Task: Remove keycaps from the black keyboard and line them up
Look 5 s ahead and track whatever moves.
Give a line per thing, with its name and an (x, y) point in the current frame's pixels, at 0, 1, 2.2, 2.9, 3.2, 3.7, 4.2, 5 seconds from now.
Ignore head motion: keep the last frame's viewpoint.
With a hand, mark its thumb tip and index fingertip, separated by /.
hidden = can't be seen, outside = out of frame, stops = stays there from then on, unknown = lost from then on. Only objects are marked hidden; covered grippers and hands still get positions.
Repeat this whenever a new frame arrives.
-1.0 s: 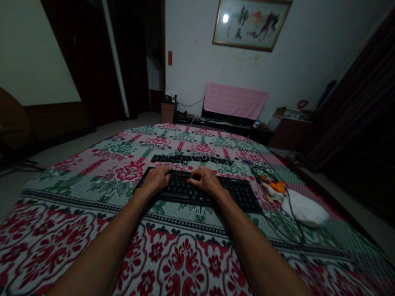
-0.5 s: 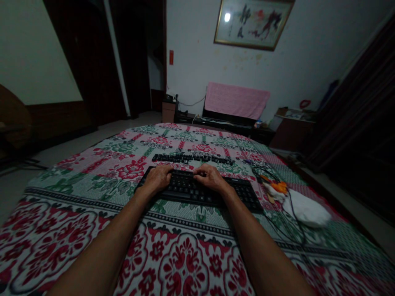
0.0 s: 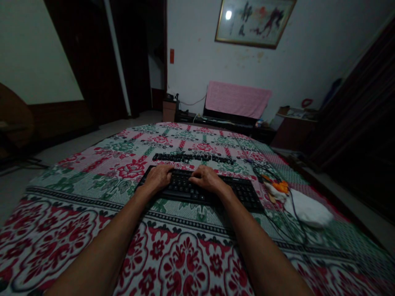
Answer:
left hand: (171, 173)/(175, 168) (189, 178)/(194, 173) (187, 174)/(190, 171) (187, 174)/(189, 171) (187, 173)/(189, 170) (185, 176)/(188, 164) (183, 171)/(185, 163) (184, 173)/(187, 171)
right hand: (192, 179)/(193, 181) (193, 172)/(199, 181) (193, 176)/(188, 173) (192, 176)/(187, 171) (190, 178)/(188, 175) (190, 179)/(183, 173) (194, 177)/(190, 174) (195, 178)/(190, 174)

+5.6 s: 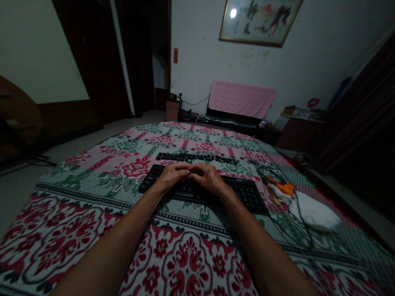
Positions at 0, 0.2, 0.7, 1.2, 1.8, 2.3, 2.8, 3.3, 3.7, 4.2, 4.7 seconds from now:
black keycap: (190, 173) (190, 173) (191, 170) (202, 173) (198, 180) (198, 181) (196, 182) (197, 182) (196, 180) hidden hidden
left hand: (190, 173)/(193, 168) (191, 174)/(195, 169) (190, 171)/(190, 167) (180, 168)/(183, 165) (181, 171)/(184, 169) (190, 183)/(197, 181) (191, 183)/(198, 181) (191, 184)/(198, 183) (189, 180)/(196, 179) (167, 168)/(170, 168) (167, 169)/(170, 168)
right hand: (192, 176)/(189, 171) (193, 176)/(188, 172) (191, 173)/(190, 170) (203, 174)/(199, 171) (200, 182)/(197, 180) (200, 183)/(199, 182) (199, 183)/(198, 182) (200, 181)/(198, 182) (201, 179)/(198, 180) (196, 165)/(194, 162) (192, 162)/(190, 159)

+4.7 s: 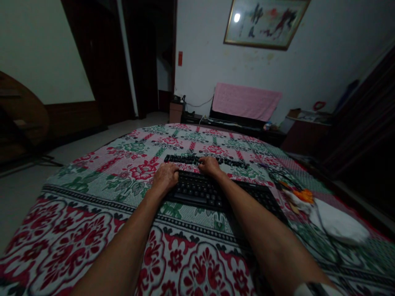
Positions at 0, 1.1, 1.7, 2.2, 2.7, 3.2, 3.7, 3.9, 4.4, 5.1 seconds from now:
black keycap: (200, 163) (204, 182) (204, 184) (203, 184) (203, 185) (204, 185) (205, 185) (204, 184) (204, 185) hidden
right hand: (201, 165)/(199, 162) (206, 185)/(203, 183) (206, 186)/(202, 183) (206, 186)/(203, 184) (206, 185)/(202, 185) (206, 185)/(203, 185) (208, 184)/(207, 187) (207, 182)/(207, 186) (207, 184)/(205, 185) (208, 175)/(206, 177)

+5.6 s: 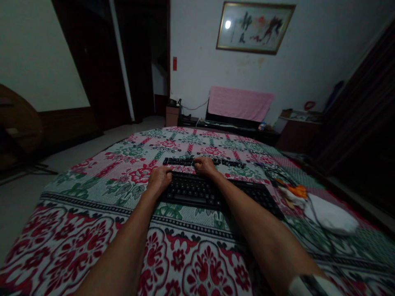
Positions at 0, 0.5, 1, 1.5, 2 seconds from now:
black keycap: (195, 162) (195, 162) (195, 162) (204, 168) (200, 180)
left hand: (170, 173)/(173, 171) (170, 173)/(173, 170) (170, 173)/(173, 171) (175, 175)/(177, 171) (183, 177)/(187, 174)
right hand: (197, 165)/(194, 161) (195, 165)/(193, 162) (197, 166)/(195, 167) (204, 171)/(203, 169) (202, 186)/(200, 183)

